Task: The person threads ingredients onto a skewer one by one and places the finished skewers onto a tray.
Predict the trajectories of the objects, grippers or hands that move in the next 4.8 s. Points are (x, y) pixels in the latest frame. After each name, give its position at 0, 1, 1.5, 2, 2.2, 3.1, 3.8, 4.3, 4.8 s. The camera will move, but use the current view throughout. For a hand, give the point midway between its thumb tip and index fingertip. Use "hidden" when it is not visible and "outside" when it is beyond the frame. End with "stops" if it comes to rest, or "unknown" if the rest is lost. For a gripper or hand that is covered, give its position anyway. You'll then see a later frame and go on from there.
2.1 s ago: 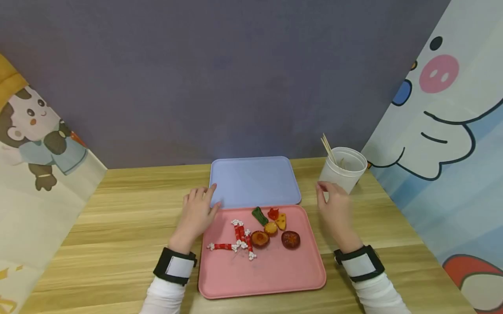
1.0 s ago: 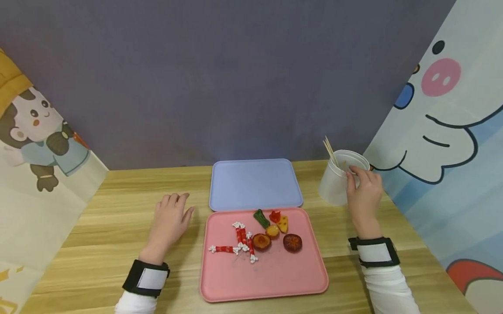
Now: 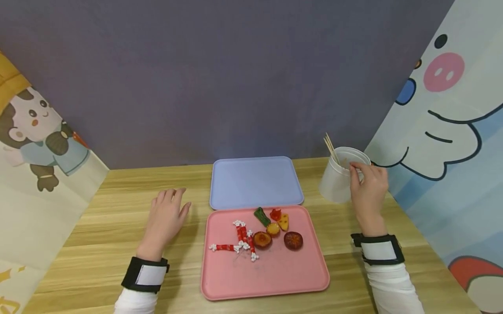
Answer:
wooden skewer: (347, 166) (370, 170) (354, 176) (308, 188) (298, 192) (284, 195) (273, 190) (272, 188) (278, 190)
left hand: (187, 197) (225, 180) (244, 177) (267, 183) (276, 188) (281, 202) (279, 193) (282, 192) (286, 195)
right hand: (357, 165) (407, 163) (383, 171) (333, 179) (320, 183) (305, 187) (302, 203) (299, 210) (304, 211)

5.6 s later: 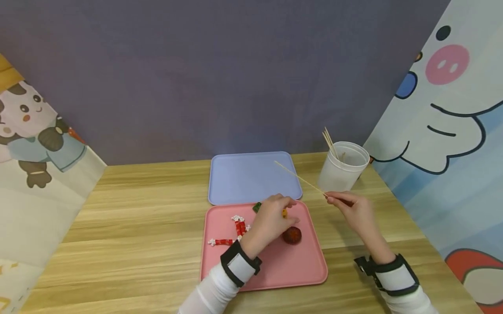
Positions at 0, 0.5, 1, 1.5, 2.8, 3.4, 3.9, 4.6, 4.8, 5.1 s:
wooden skewer: (307, 183) (313, 185) (316, 187) (316, 187) (301, 175) (295, 175) (293, 179) (286, 184) stops
brown toy mushroom: (292, 235) (292, 235) (299, 236) (300, 236) (267, 191) (249, 177) (240, 170) stops
left hand: (300, 213) (306, 233) (301, 241) (302, 237) (267, 189) (248, 177) (236, 169) stops
right hand: (332, 197) (339, 198) (341, 200) (341, 200) (327, 187) (323, 187) (324, 191) (321, 197) stops

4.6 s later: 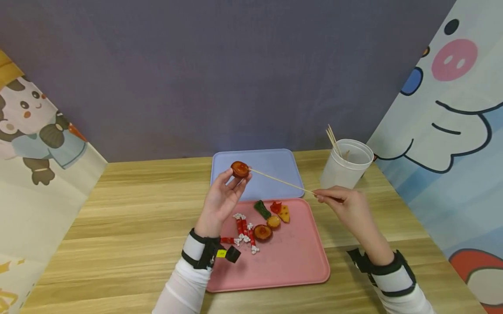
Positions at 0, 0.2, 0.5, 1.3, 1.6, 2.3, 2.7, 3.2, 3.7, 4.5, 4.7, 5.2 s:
left hand: (236, 169) (237, 170) (238, 170) (239, 170) (239, 170) (238, 171) (238, 172) (240, 169) (240, 170) (241, 171) (243, 171) (246, 172)

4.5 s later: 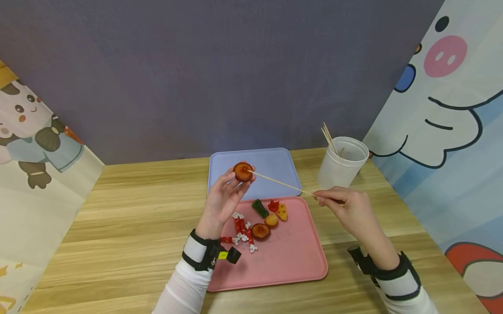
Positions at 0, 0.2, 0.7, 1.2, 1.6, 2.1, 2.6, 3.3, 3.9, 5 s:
wooden skewer: (287, 185) (287, 185) (286, 185) (283, 187) (281, 187) (277, 191) (270, 193) (271, 194) (272, 194) (302, 186)
brown toy mushroom: (244, 172) (244, 172) (244, 173) (247, 177) (250, 180) (262, 188) (279, 200) (284, 202) (285, 202) (313, 194)
left hand: (238, 170) (239, 170) (243, 172) (247, 176) (251, 179) (263, 187) (277, 199) (286, 201) (285, 201) (285, 217)
right hand: (320, 198) (320, 198) (319, 198) (315, 201) (315, 201) (308, 205) (300, 209) (300, 208) (301, 207) (329, 200)

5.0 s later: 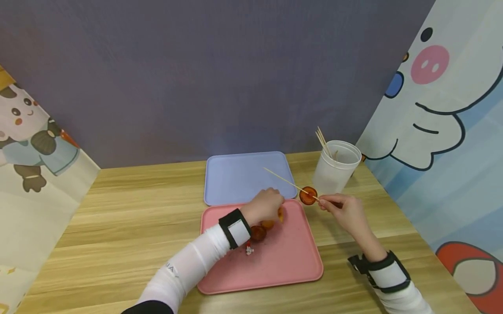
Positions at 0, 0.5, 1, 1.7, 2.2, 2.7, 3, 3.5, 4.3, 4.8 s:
wooden skewer: (297, 188) (301, 188) (300, 188) (299, 186) (293, 175) (288, 173) (283, 171) (277, 176) stops
brown toy mushroom: (308, 195) (312, 195) (311, 196) (309, 194) (305, 185) (300, 183) (296, 180) (293, 185) stops
yellow toy cheese wedge: (281, 215) (281, 216) (281, 215) (277, 206) (257, 185) (242, 166) (235, 159) stops
left hand: (281, 218) (281, 217) (283, 217) (281, 208) (262, 185) (243, 167) (237, 159) stops
right hand: (323, 201) (327, 201) (327, 201) (325, 199) (321, 190) (317, 188) (313, 187) (310, 190) stops

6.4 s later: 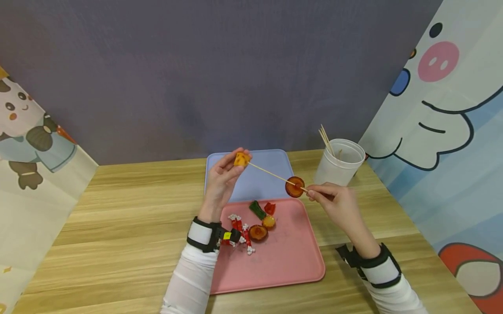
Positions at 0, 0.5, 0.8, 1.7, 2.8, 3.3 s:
wooden skewer: (277, 177) (277, 177) (278, 178) (277, 179) (280, 177) (298, 181)
brown toy mushroom: (295, 187) (294, 187) (293, 187) (291, 189) (294, 187) (310, 191)
yellow toy cheese wedge: (242, 160) (246, 161) (252, 164) (272, 176) (279, 176) (297, 180)
left hand: (243, 157) (249, 159) (255, 163) (274, 175) (278, 180) (274, 207)
right hand: (312, 193) (311, 193) (310, 193) (308, 195) (310, 193) (326, 197)

